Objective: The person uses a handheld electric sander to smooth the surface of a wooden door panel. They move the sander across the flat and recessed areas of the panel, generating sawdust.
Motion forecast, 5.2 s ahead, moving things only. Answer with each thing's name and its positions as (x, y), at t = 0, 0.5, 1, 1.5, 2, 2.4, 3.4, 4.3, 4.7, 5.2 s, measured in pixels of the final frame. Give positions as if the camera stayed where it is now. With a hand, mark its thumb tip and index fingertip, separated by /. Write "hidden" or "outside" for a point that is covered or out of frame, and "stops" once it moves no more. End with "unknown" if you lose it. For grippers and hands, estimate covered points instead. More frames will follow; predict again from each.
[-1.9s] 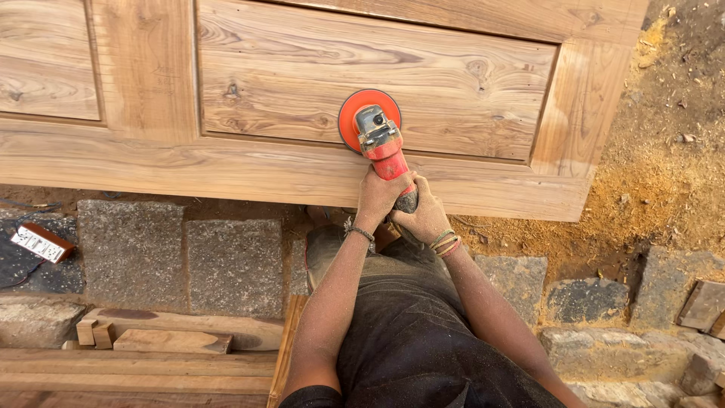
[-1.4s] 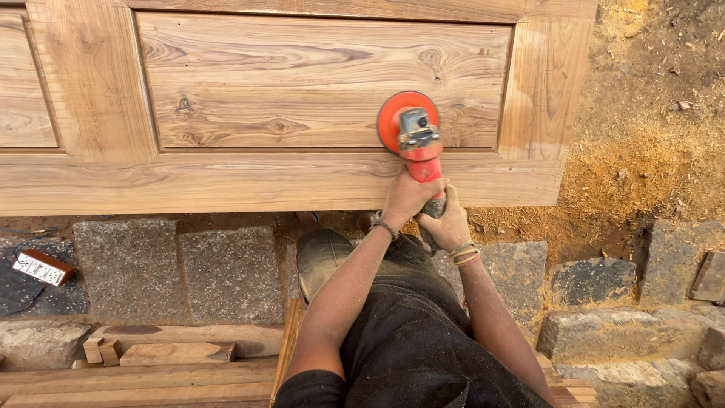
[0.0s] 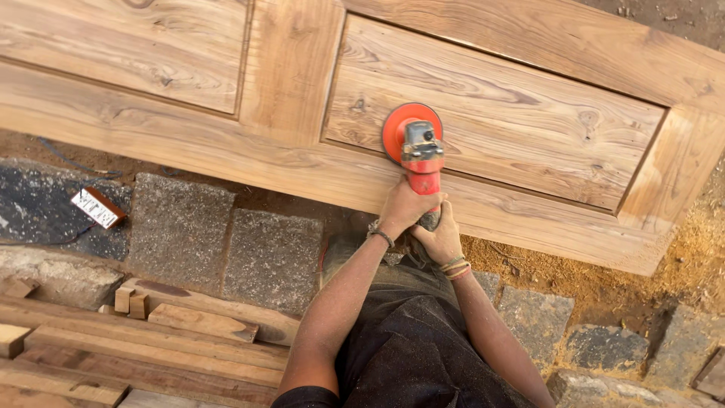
red electric disc sander: (420, 156) (374, 147) (486, 180) (354, 139) (405, 158) (446, 168) (548, 197) (636, 232) (533, 200) (372, 158)
left hand: (444, 195)/(421, 181) (406, 177)/(396, 174) (496, 224)/(473, 209) (384, 168)/(369, 165) (435, 190)/(415, 181) (475, 203)/(451, 193) (572, 236)/(539, 219) (640, 273)/(619, 251) (543, 242)/(515, 220) (398, 190)/(381, 182)
right hand: (411, 223)/(432, 203) (388, 214)/(406, 180) (455, 241)/(476, 225) (366, 206)/(387, 173) (409, 224)/(431, 194) (445, 234)/(466, 205) (536, 258)/(556, 239) (599, 278)/(613, 266) (503, 257)/(521, 239) (378, 223)/(397, 198)

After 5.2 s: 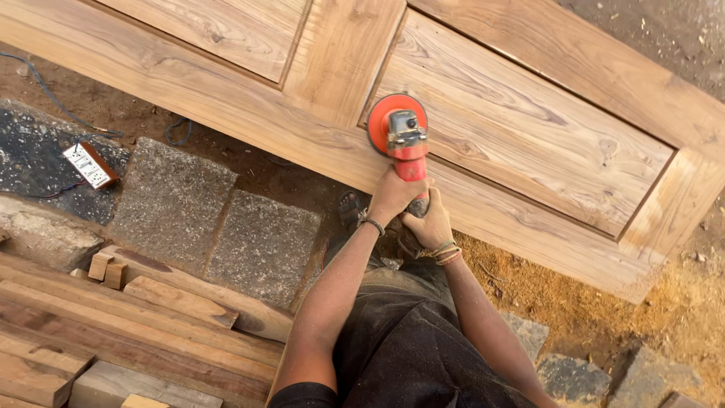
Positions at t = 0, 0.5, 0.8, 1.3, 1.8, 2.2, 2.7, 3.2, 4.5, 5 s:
red electric disc sander: (407, 146) (434, 165) (396, 148) (409, 162) (421, 159) (464, 181) (502, 199) (545, 217) (613, 254) (606, 250)
left hand: (430, 180)/(411, 171) (451, 202)/(427, 186) (419, 184)/(395, 173) (432, 197)/(407, 186) (445, 194)/(420, 183) (485, 218)/(458, 204) (525, 236)/(496, 219) (568, 257)/(536, 239) (632, 295)/(600, 273) (621, 292)/(587, 268)
right hand: (403, 211)/(423, 190) (418, 226)/(440, 212) (394, 215)/(413, 194) (402, 227)/(424, 207) (415, 224)/(436, 202) (452, 244)/(473, 226) (491, 260)/(510, 242) (531, 278)/(548, 261) (587, 305)/(603, 293) (580, 301)/(590, 290)

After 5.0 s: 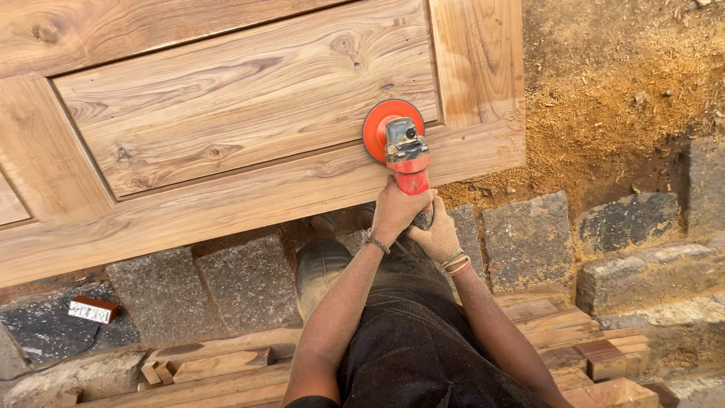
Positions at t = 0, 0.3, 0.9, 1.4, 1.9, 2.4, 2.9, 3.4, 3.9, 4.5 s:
red electric disc sander: (406, 155) (350, 170) (183, 203) (253, 192) (366, 168) (467, 150) (336, 144) (112, 174) (229, 144) (395, 99)
left hand: (433, 193)/(405, 183) (378, 205)/(355, 196) (220, 216)/(218, 212) (287, 209)/(280, 203) (400, 199)/(382, 189) (487, 190)/(467, 168) (354, 183)/(346, 174) (155, 183)/(157, 180) (268, 160)/(261, 155) (430, 130)/(413, 125)
right hand: (405, 225)/(424, 201) (356, 239)/(375, 213) (223, 258)/(232, 218) (289, 250)/(300, 209) (384, 235)/(401, 201) (452, 217)/(472, 197) (338, 215)/(357, 188) (163, 226)/(172, 184) (265, 205)/(277, 162) (407, 173)/(429, 136)

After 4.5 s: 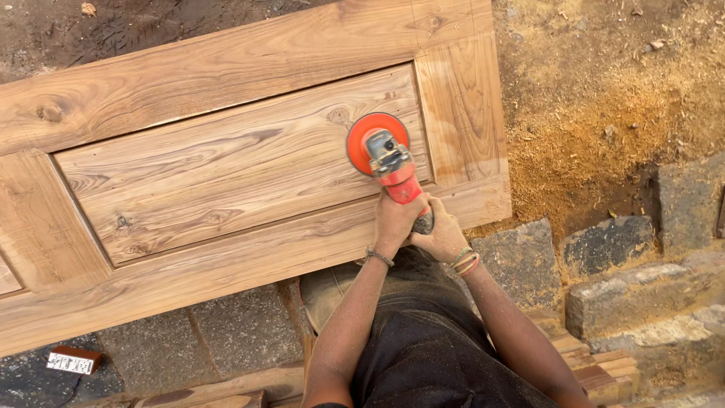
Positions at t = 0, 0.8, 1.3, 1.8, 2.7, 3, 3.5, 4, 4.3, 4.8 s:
red electric disc sander: (391, 165) (455, 206) (407, 215) (425, 163) (408, 215) (489, 258) (649, 304) (676, 272) (579, 147) (495, 104)
left hand: (426, 195)/(408, 187) (456, 268)/(436, 229) (415, 262)/(400, 231) (457, 206)/(431, 181) (461, 213)/(425, 219) (525, 227)/(497, 243) (662, 263)/(639, 276) (691, 229)/(665, 246) (624, 108)/(591, 130) (531, 54)/(509, 80)
right hand: (406, 234)/(424, 197) (413, 274)/(443, 247) (375, 289)/(407, 254) (429, 244)/(436, 201) (481, 248)/(440, 201) (574, 246)/(513, 230) (717, 258)/(648, 268) outside/(677, 232) (658, 113)/(591, 115) (570, 68)/(522, 74)

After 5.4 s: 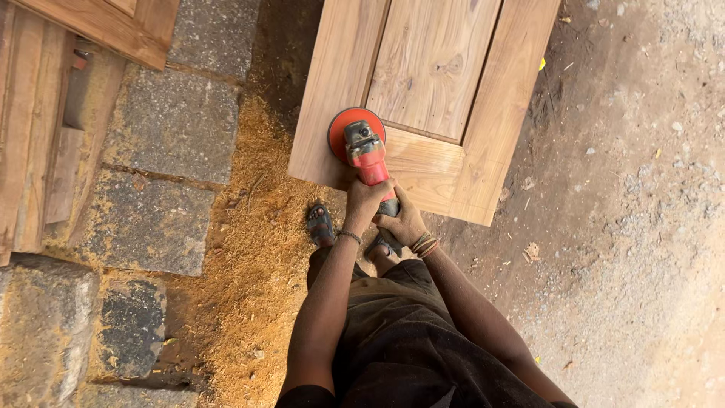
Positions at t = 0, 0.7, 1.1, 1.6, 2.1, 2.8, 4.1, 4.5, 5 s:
red electric disc sander: (365, 153) (428, 166) (473, 182) (421, 169) (346, 156) (458, 178) (415, 170) (470, 189) (454, 241)
left hand: (395, 180)/(383, 182) (453, 199)/(436, 197) (491, 222)/(475, 211) (435, 208)/(414, 192) (373, 186)/(362, 186) (477, 215)/(457, 205) (438, 206)/(427, 208) (487, 229)/(466, 215) (460, 285)/(437, 265)
right hand: (375, 219)/(390, 179) (427, 230)/(443, 201) (460, 242)/(472, 224) (406, 232)/(418, 210) (351, 223)/(371, 188) (445, 241)/(466, 216) (412, 233)/(425, 212) (455, 250)/(470, 229) (426, 295)/(447, 277)

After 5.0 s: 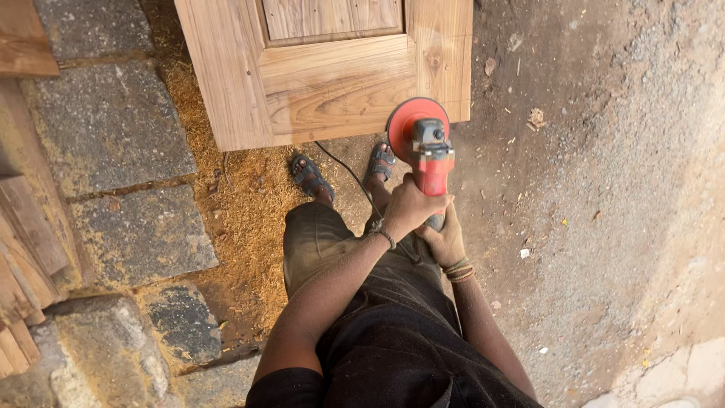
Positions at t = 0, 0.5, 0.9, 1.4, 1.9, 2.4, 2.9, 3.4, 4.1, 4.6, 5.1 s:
red electric disc sander: (429, 153) (412, 95) (421, 92) (431, 146) (421, 190) (428, 143) (355, 160) (256, 178) (359, 162) (409, 156) (449, 158)
left hand: (449, 199)/(421, 185) (435, 144)/(411, 132) (450, 133)/(423, 123) (455, 190)/(427, 177) (441, 234)/(412, 213) (447, 191)/(417, 174) (384, 200)/(357, 184) (298, 201)/(287, 191) (395, 194)/(376, 182) (443, 192)/(420, 180) (472, 198)/(446, 183)
right hand: (416, 224)/(433, 195) (404, 175)/(420, 148) (418, 169)/(437, 135) (424, 219)/(439, 192) (410, 257)/(424, 230) (413, 215)/(427, 193) (360, 233)/(372, 200) (291, 244)/(300, 190) (378, 234)/(392, 185) (418, 228)/(434, 186) (439, 226)/(450, 199)

